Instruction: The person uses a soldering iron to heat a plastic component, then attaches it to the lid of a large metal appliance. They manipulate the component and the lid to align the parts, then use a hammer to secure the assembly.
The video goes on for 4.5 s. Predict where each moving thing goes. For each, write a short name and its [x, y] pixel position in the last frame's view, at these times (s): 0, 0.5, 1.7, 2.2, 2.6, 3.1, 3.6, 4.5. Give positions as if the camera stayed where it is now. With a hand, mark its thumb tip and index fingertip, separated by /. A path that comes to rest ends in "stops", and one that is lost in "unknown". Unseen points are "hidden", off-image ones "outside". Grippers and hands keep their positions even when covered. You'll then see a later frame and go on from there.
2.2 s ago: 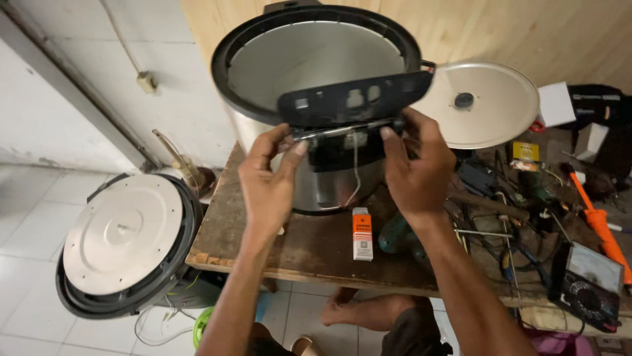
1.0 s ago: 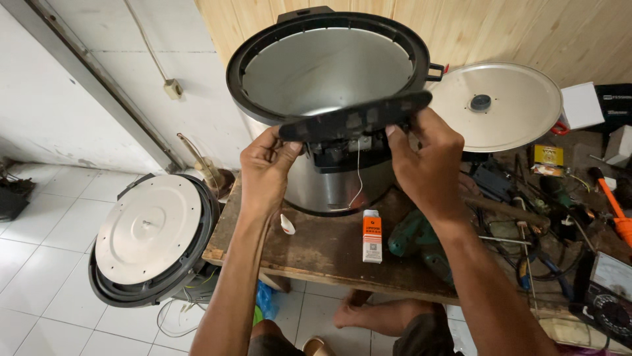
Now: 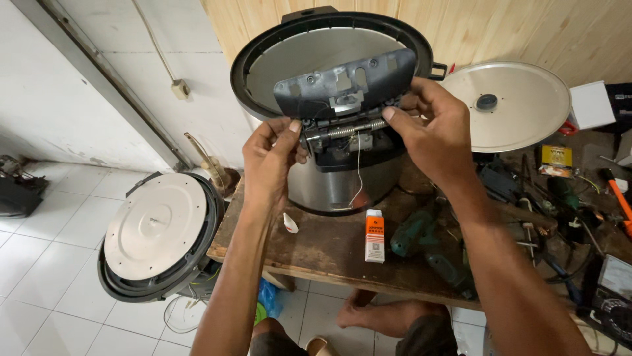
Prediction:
black plastic hinge bracket: [345, 91] [346, 91] [342, 90] [342, 90] [341, 106] [341, 103] [341, 101] [352, 126]
left hand: [298, 123]/[299, 122] [299, 123]/[302, 120] [304, 138]/[297, 123] [305, 137]/[297, 123] [304, 140]/[295, 121] [305, 139]/[297, 121] [304, 140]/[298, 124] [306, 148]/[300, 129]
right hand: [388, 109]/[394, 82] [389, 134]/[401, 84] [395, 127]/[404, 127] [396, 132]/[411, 120] [394, 134]/[407, 118] [390, 132]/[402, 128] [393, 130]/[405, 126] [397, 132]/[401, 107]

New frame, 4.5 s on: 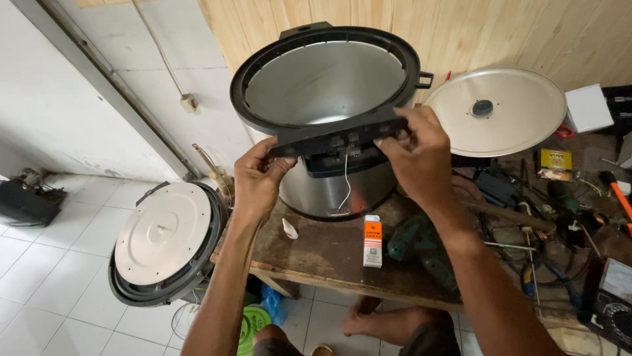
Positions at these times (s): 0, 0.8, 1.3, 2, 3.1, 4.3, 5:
black plastic hinge bracket: [339, 133] [340, 176] [322, 282] outside [352, 228] [349, 147] [334, 100]
left hand: [297, 155]/[290, 137] [287, 163]/[288, 141] [277, 236]/[267, 220] [349, 346]/[334, 323] [299, 226]/[298, 203] [307, 167]/[298, 155] [304, 129]/[292, 125]
right hand: [380, 138]/[384, 115] [406, 148]/[397, 129] [347, 293]/[348, 263] outside/[360, 340] [387, 244]/[397, 203] [395, 140]/[384, 130] [375, 98]/[371, 89]

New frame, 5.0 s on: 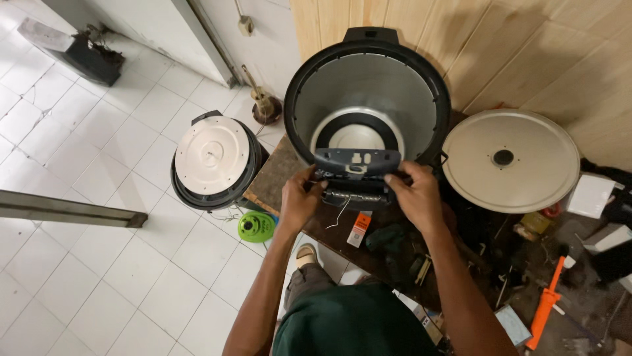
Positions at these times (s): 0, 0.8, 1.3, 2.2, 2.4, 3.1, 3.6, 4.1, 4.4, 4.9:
left hand: [327, 181]/[321, 168] [324, 187]/[322, 181] [325, 203]/[319, 181] [310, 196]/[311, 190] [312, 199]/[312, 191] [321, 196]/[317, 192] [318, 192]/[315, 191] [316, 187]/[314, 195] [318, 186]/[315, 193] [318, 188]/[321, 201]
right hand: [386, 177]/[386, 166] [394, 187]/[393, 179] [385, 192]/[392, 177] [373, 178]/[375, 170] [377, 175]/[374, 168] [381, 180]/[379, 177] [386, 177]/[383, 173] [384, 174]/[384, 168] [385, 191]/[391, 183] [378, 205]/[385, 190]

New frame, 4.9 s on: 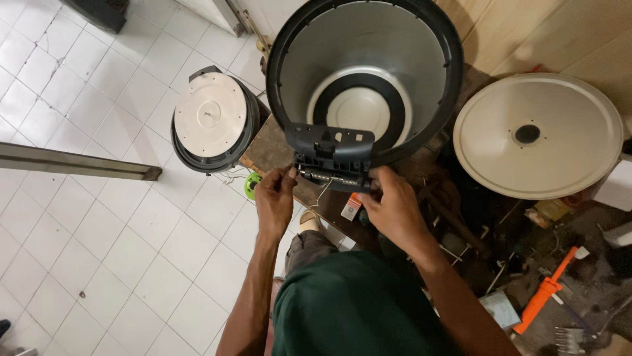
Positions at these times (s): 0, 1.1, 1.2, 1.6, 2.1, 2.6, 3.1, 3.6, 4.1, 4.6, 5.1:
black plastic hinge bracket: [329, 146] [325, 157] [321, 163] [319, 168] [320, 158] [318, 171] [319, 174] [317, 178] [316, 173] stops
left hand: [295, 168]/[298, 182] [297, 170]/[297, 174] [297, 171]/[298, 176] [294, 172]/[295, 177] [295, 176]/[296, 177] [289, 175]/[291, 178] [288, 184]/[291, 177] [283, 182]/[289, 170] [286, 186]/[290, 175] [285, 185]/[289, 169] [291, 182]/[292, 175]

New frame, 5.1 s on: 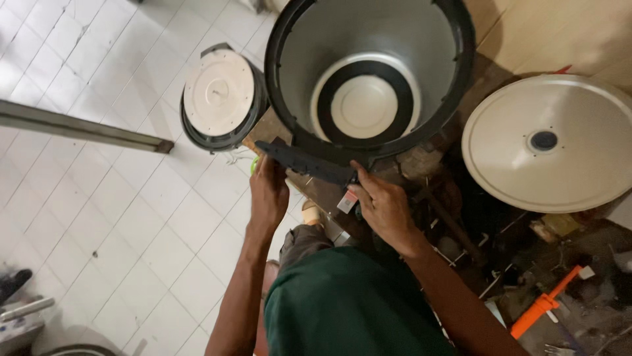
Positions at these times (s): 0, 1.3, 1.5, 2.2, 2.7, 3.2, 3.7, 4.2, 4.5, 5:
black plastic hinge bracket: [306, 163] [310, 164] [310, 167] [311, 170] [308, 167] [310, 164] [331, 181] [351, 163] [346, 160] [383, 161]
large steel rice cooker body: [367, 76] [367, 76] [367, 76] [367, 76] [367, 76] [367, 76] [364, 77] [358, 107] [341, 118] [335, 113]
left hand: [281, 171]/[282, 165] [284, 150]/[286, 152] [279, 157]/[283, 165] [280, 157]/[283, 154] [282, 161]/[287, 154] [283, 159]/[285, 157] [274, 168]/[298, 129] [291, 165]/[307, 146] [294, 172]/[310, 145] [304, 171]/[316, 146]
right hand: [353, 189]/[353, 164] [356, 191]/[359, 169] [357, 191]/[362, 174] [356, 189]/[362, 177] [356, 187]/[360, 175] [358, 187]/[361, 163] [374, 198]/[385, 173] [375, 194]/[389, 181] [364, 193]/[379, 173] [388, 183]/[406, 171]

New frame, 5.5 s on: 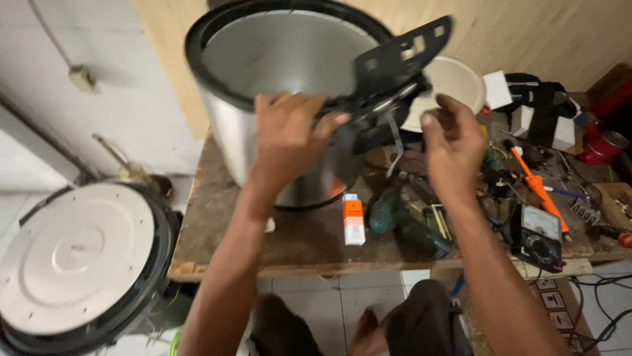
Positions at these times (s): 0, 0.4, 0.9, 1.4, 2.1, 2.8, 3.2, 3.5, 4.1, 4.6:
black plastic hinge bracket: [400, 59] [379, 65] [376, 64] [378, 66] [374, 68] [377, 64] [374, 68] [375, 67] [382, 61] [367, 65]
large steel rice cooker body: [301, 99] [315, 93] stops
left hand: [349, 119]/[328, 102] [351, 126]/[331, 103] [351, 126]/[329, 104] [352, 125]/[330, 103] [351, 125]/[329, 104] [346, 121]/[327, 103] [344, 123]/[323, 108] [346, 122]/[323, 106] [362, 94]/[344, 79] [341, 76]/[311, 114]
right hand: [425, 118]/[437, 98] [424, 86]/[425, 77] [426, 81]/[424, 78] [426, 90]/[428, 87] [423, 89]/[427, 87] [419, 95]/[428, 93] [420, 94]/[429, 94] [423, 92]/[429, 93] [426, 85]/[427, 66] [427, 84]/[426, 65]

